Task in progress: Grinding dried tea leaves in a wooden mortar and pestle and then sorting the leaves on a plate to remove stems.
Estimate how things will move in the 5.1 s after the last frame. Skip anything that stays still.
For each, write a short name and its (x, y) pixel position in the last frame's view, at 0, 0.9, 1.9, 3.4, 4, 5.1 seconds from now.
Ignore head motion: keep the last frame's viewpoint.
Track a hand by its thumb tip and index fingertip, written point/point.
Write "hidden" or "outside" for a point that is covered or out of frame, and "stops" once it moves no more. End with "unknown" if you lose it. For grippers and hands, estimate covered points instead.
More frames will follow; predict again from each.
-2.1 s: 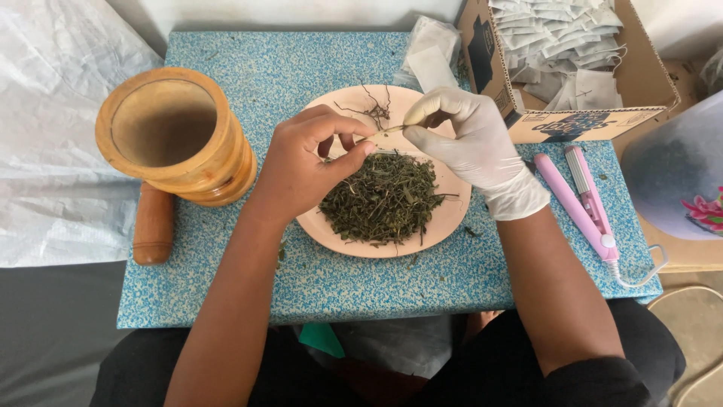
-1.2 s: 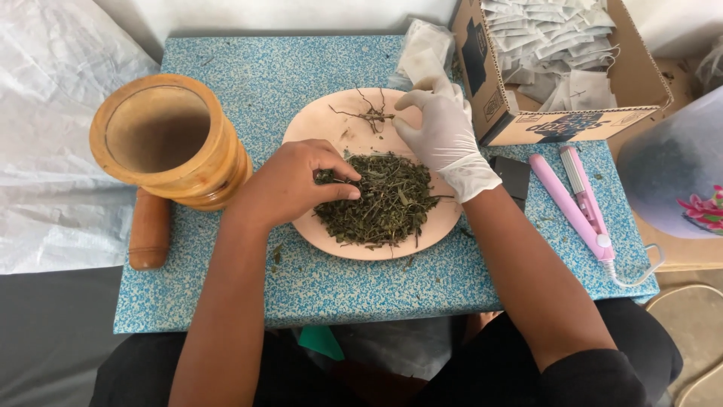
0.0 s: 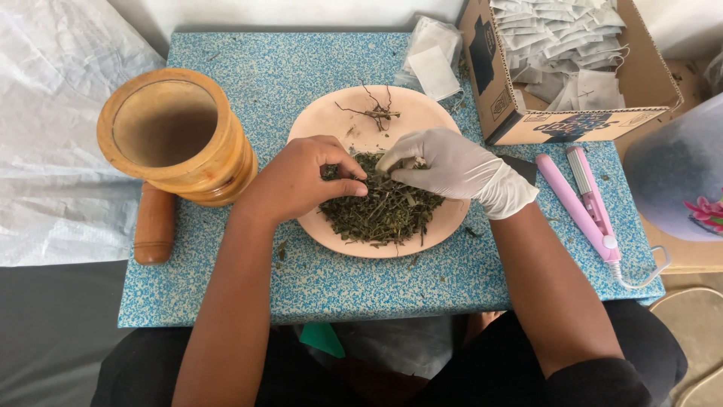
thin dried tea stem: hidden (398, 162) (382, 132) (387, 120) hidden hidden
thin bent tea stem: hidden hidden hidden hidden (365, 163) (368, 143)
left hand: (365, 184)/(368, 174) (370, 186)/(363, 178) (370, 145)/(365, 149) (358, 164)/(358, 163) (367, 163)/(363, 162) (360, 136)/(356, 138)
right hand: (394, 175)/(375, 168) (407, 154)/(401, 152) (388, 132)/(385, 125) (393, 128)/(396, 125) (359, 174)/(359, 158) (361, 203)/(355, 172)

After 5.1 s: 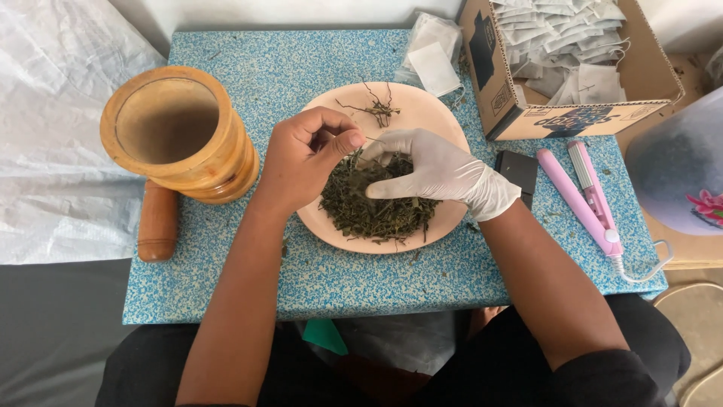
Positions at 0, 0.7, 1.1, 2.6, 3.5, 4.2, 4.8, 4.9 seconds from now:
thin bent tea stem: (368, 138) (375, 133) (376, 122) (373, 118) (379, 105) (390, 112) hidden hidden
left hand: (360, 131)/(356, 133) (364, 138)/(363, 128) (374, 149)/(371, 134) (359, 125)/(362, 117) (372, 167)/(367, 151) (381, 171)/(380, 153) (384, 180)/(378, 165) (382, 178)/(377, 165)
right hand: (361, 198)/(356, 167) (386, 132)/(386, 127) (390, 117)/(395, 119) (383, 121)/(388, 128) (388, 104)/(388, 101) (393, 115)/(395, 112) (387, 147)/(382, 140) (396, 193)/(386, 181)

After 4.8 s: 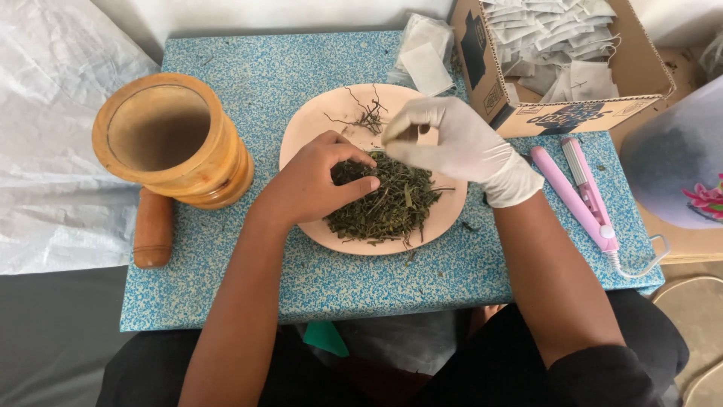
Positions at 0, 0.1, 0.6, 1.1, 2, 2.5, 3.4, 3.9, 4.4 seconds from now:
dried tea sprig: hidden hidden hidden (405, 191) (379, 144) (379, 144) (367, 94) (375, 99) hidden
leafy green tea stem: hidden hidden hidden hidden hidden hidden hidden (338, 153) (358, 128)
left hand: (378, 181)/(372, 166) (376, 179)/(372, 166) (373, 178)/(369, 166) (374, 182)/(370, 169) (364, 151)/(368, 143) (367, 155)/(363, 141) (352, 146)/(349, 129) (337, 153)/(351, 144) (348, 146)/(357, 146)
right hand: (380, 148)/(375, 141) (390, 193)/(380, 182) (387, 199)/(384, 189) (393, 184)/(393, 180) (387, 149)/(392, 141) (388, 149)/(394, 136) (377, 99)/(378, 101) (384, 107)/(385, 103) (375, 130)/(366, 123)

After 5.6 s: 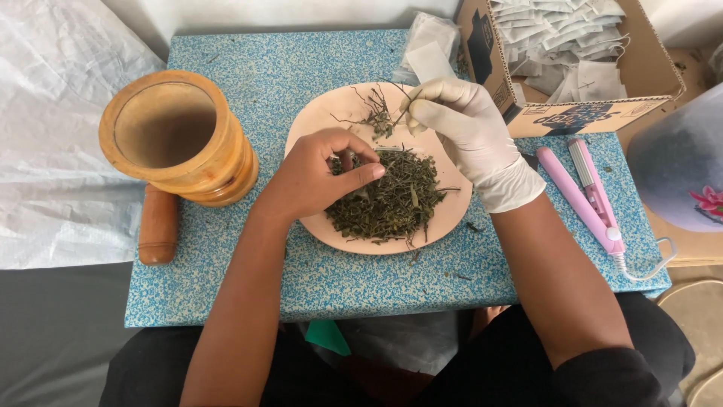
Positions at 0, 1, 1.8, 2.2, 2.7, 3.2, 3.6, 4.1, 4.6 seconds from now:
leafy green tea stem: (402, 114) (379, 139) (375, 119) (382, 97) (385, 99) (385, 99) (385, 99) hidden hidden
left hand: (380, 167)/(379, 160) (370, 144)/(364, 129) (381, 159)/(376, 149) (382, 168)/(377, 158) (382, 163)/(382, 147) (367, 153)/(378, 142) (369, 156)/(378, 150) (376, 152)/(385, 146) (364, 143)/(375, 130)
right hand: (412, 107)/(407, 105) (381, 136)/(383, 130) (383, 122)/(380, 120) (393, 90)/(388, 83) (395, 113)/(394, 91) (418, 152)/(405, 149) (414, 153)/(410, 152) (400, 154)/(398, 152) (400, 142)/(389, 135)

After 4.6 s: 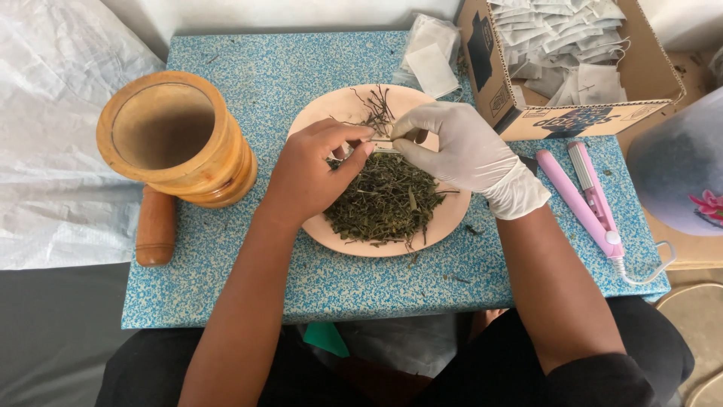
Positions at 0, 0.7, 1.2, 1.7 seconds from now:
slender green tea stem: (382, 139) (377, 124) (396, 118) (391, 121)
left hand: (363, 145)/(374, 131) (355, 140)/(362, 138) (374, 167)/(368, 164) (374, 158)/(374, 160)
right hand: (399, 144)/(388, 137) (387, 126)/(386, 123) (407, 120)/(406, 121) (396, 128)/(397, 126)

